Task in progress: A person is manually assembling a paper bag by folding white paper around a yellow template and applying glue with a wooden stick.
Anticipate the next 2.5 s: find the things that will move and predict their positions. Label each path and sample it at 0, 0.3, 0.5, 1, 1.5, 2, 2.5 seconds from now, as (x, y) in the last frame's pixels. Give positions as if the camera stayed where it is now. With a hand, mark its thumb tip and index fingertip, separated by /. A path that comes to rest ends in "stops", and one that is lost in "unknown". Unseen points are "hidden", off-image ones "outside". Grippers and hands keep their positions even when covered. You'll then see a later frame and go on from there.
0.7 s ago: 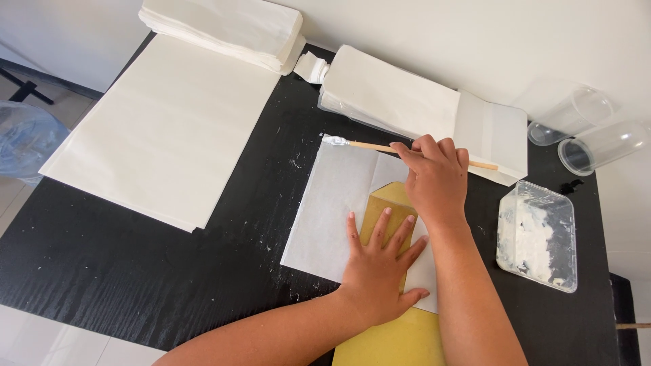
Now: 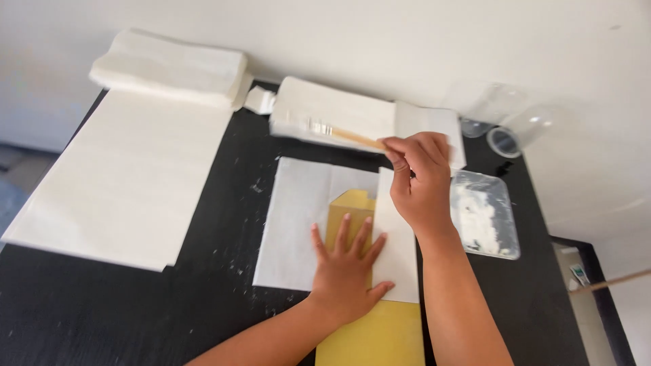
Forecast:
wooden glue stick: (378, 144) (512, 175) (538, 194) (510, 186) (497, 179) stops
left hand: (394, 282)/(385, 234) (392, 284)/(385, 235) (392, 284)/(384, 235) (391, 284)/(384, 236) (392, 283)/(383, 237) (381, 276)/(378, 239) (327, 183)/(321, 162)
right hand: (401, 151)/(382, 148) (545, 178)/(523, 166) (551, 198)/(533, 194) (525, 192)/(502, 184) (393, 204)/(385, 197) (377, 206)/(380, 183) (374, 205)/(379, 184)

